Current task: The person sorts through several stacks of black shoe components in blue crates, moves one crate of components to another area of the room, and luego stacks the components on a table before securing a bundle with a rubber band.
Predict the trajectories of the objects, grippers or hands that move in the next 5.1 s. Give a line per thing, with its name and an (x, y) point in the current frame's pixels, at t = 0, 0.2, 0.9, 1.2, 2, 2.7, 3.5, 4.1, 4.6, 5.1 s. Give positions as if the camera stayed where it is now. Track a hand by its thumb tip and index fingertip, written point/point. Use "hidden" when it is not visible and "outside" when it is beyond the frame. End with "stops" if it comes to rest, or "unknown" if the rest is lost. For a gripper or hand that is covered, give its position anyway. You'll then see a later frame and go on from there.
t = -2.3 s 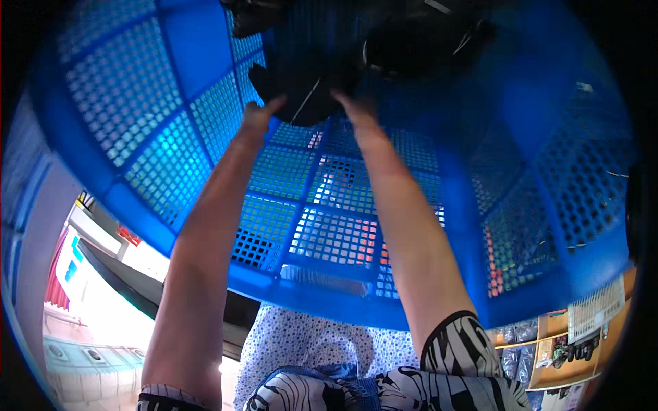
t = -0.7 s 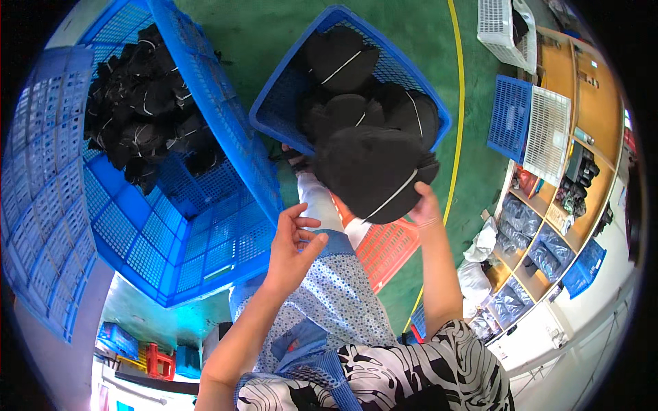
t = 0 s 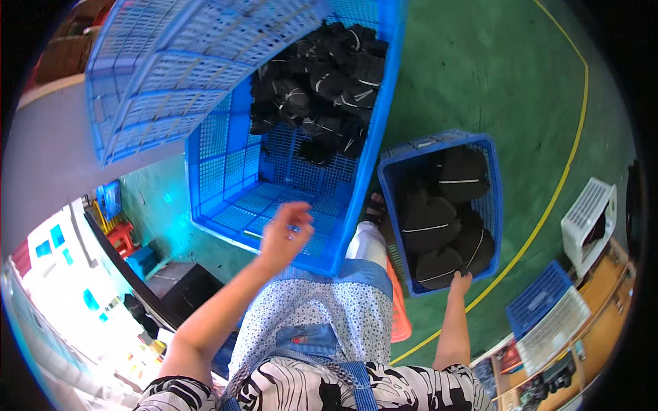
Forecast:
light blue plastic crate: (185, 67) (185, 67) (175, 152) (205, 145) (154, 252) (298, 82) (466, 68) outside stops
left hand: (310, 230)/(306, 208) (165, 157)/(145, 133) (221, 253)/(218, 243) (193, 263)/(171, 249) (207, 345)/(205, 340) (165, 240)/(138, 190) (204, 163)/(198, 141) (212, 98)/(198, 88) (210, 95)/(198, 87) (217, 97)/(207, 88)
right hand: (455, 270)/(464, 267) (454, 222)/(460, 214) (303, 145)/(315, 137) (307, 168)/(316, 152) (204, 235)/(208, 207) (488, 202)/(478, 162) (457, 102)/(444, 95) (310, 95)/(310, 91) (292, 48)/(292, 33) (304, 51)/(300, 33)

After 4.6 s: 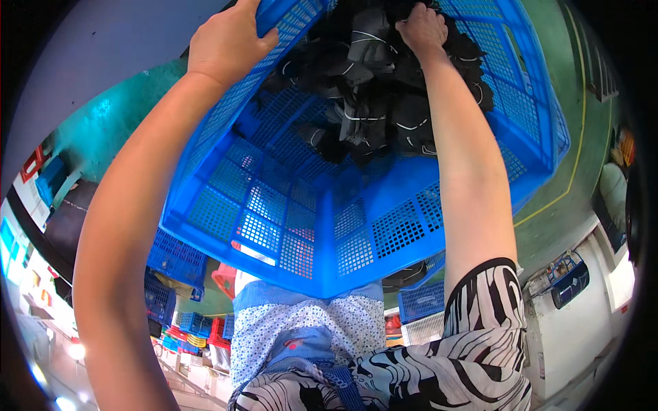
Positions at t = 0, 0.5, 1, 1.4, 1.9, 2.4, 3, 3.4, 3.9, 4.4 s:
small tied black bundle: hidden hidden (366, 11) (463, 64) hidden hidden hidden hidden hidden hidden
bunch of small black bundles: hidden hidden hidden hidden hidden (428, 16) (412, 20) (383, 1) (540, 194) hidden
left hand: (272, 28)/outside (277, 34)/(264, 2) (276, 38)/(263, 11) (256, 34)/(244, 6) (254, 36)/(242, 7) (272, 38)/(263, 13) (259, 44)/(253, 20) (269, 39)/(260, 13) (257, 37)/(244, 8) (253, 33)/(240, 6)
right hand: (404, 21)/(417, 5) (416, 40)/(430, 17) (346, 14)/(362, 0) (435, 87)/(457, 56) (549, 148)/(565, 139) outside outside/(414, 2) outside (532, 194)/(555, 185) (444, 84)/(445, 63)

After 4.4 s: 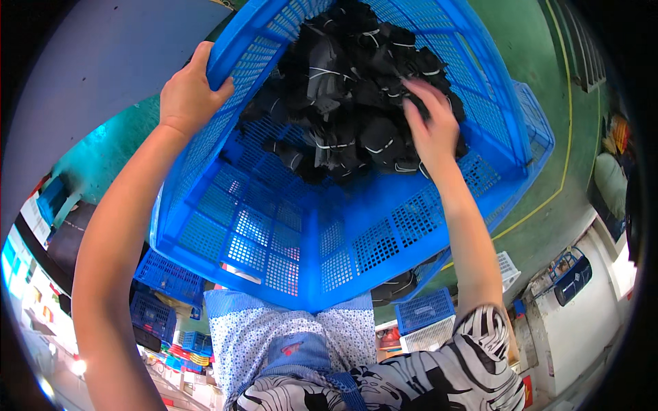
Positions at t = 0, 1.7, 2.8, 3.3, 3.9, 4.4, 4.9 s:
small tied black bundle: hidden hidden (413, 82) (426, 77) (484, 18) (533, 39) hidden
left hand: (227, 75)/(214, 50) (238, 78)/(225, 51) (232, 68)/(211, 34) (237, 70)/(220, 39) (230, 75)/(218, 48) (227, 73)/(215, 45) (225, 75)/(207, 42)
right hand: (411, 104)/(410, 83) (350, 38)/(359, 11) (407, 86)/(406, 69) (417, 77)/(425, 65) (486, 17)/(485, 19) (529, 43)/(538, 41) (522, 156)/(532, 149)

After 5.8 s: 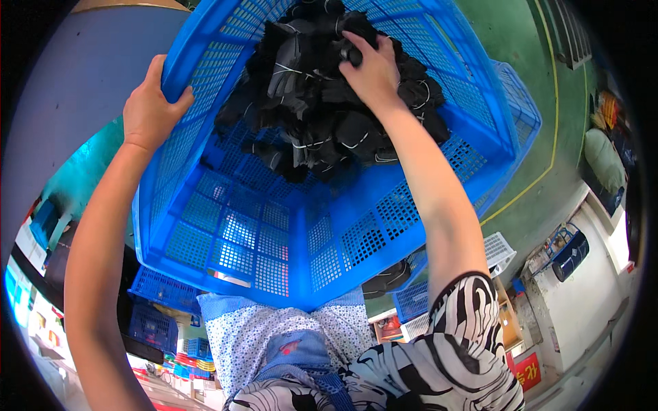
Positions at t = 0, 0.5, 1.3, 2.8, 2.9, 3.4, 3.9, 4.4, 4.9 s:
thick tied black bundle: hidden (354, 53) (354, 53) (354, 53) (357, 54) (510, 195) hidden hidden hidden
rounded tied black bundle: (355, 134) (355, 134) (355, 134) (355, 134) (355, 134) (355, 134) (359, 129) (495, 207) hidden
left hand: (187, 87)/(170, 58) (185, 85)/(166, 57) (191, 86)/(169, 56) (188, 86)/(167, 57) (192, 84)/(171, 55) (190, 83)/(173, 55) (196, 73)/(176, 42) (186, 79)/(167, 49) (189, 74)/(168, 42)
right hand: (348, 63)/(352, 33) (506, 177)/(517, 160) (464, 148)/(472, 142) (368, 83)/(357, 53) (361, 57)/(342, 34) (495, 214)/(519, 211) (360, 145)/(359, 113) (496, 206)/(520, 193) (374, 140)/(374, 110)

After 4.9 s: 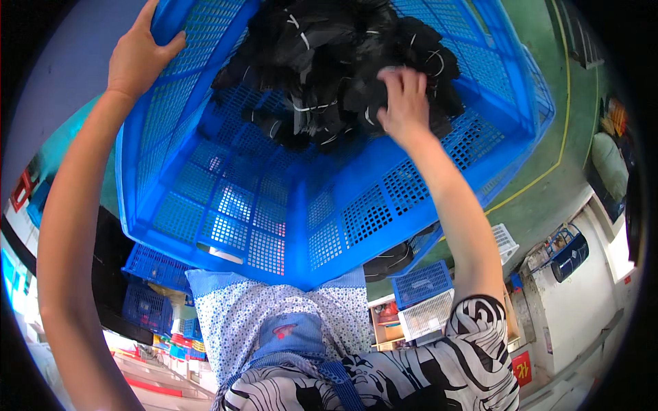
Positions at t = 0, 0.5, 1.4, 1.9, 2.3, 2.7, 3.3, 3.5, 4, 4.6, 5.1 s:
small tied black bundle: (396, 87) (492, 190) hidden hidden hidden hidden hidden hidden hidden hidden hidden
small tied black bundle: (349, 96) (349, 96) (520, 212) hidden hidden hidden hidden hidden hidden hidden hidden
squarish tied black bundle: (425, 124) (425, 124) (425, 124) (433, 121) (513, 209) hidden hidden hidden hidden hidden hidden
small tied black bundle: hidden (393, 122) (393, 122) (393, 122) (393, 122) (401, 118) (313, 196) (271, 246) (285, 292) (285, 269) (265, 242)
left hand: (183, 28)/outside (180, 33)/(159, 5) (179, 37)/(152, 4) (182, 33)/outside (186, 32)/outside (191, 27)/outside (183, 46)/(172, 5) (195, 74)/(186, 5) (207, 287)/(196, 274) (232, 294)/(222, 280) (218, 269)/(210, 258)
right hand: (383, 107)/(384, 73) (490, 191)/(512, 179) (504, 215)/(539, 213) (428, 133)/(439, 106) (509, 209)/(537, 206) (387, 125)/(419, 113) (305, 176)/(311, 174) (262, 223)/(279, 215) (270, 267)/(289, 268) (278, 243)/(289, 235) (258, 214)/(272, 207)

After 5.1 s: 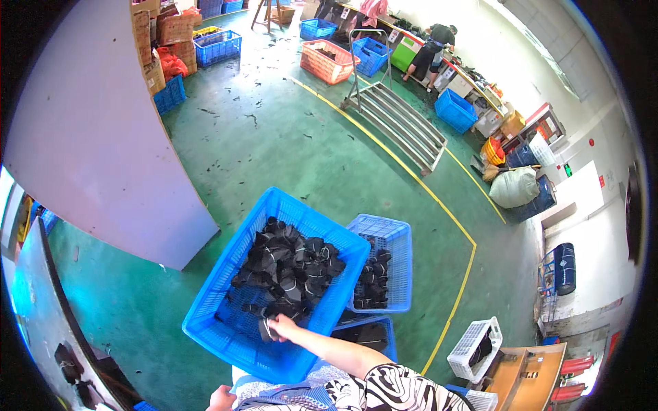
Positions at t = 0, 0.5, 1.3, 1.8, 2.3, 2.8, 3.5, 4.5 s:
small tied black bundle: hidden hidden hidden hidden (339, 262) (339, 262) hidden (351, 267)
left hand: (231, 394)/(225, 389) (230, 389)/(228, 386) (238, 379)/(233, 372) (240, 367)/(236, 359) (236, 242)/(229, 225) stops
right hand: (266, 319)/(272, 324) (414, 118)/(398, 120) (361, 255)/(364, 250) (333, 296)/(332, 292) (322, 293)/(335, 281) (337, 279)/(342, 277) (333, 245)/(345, 242) (347, 278)/(356, 266)

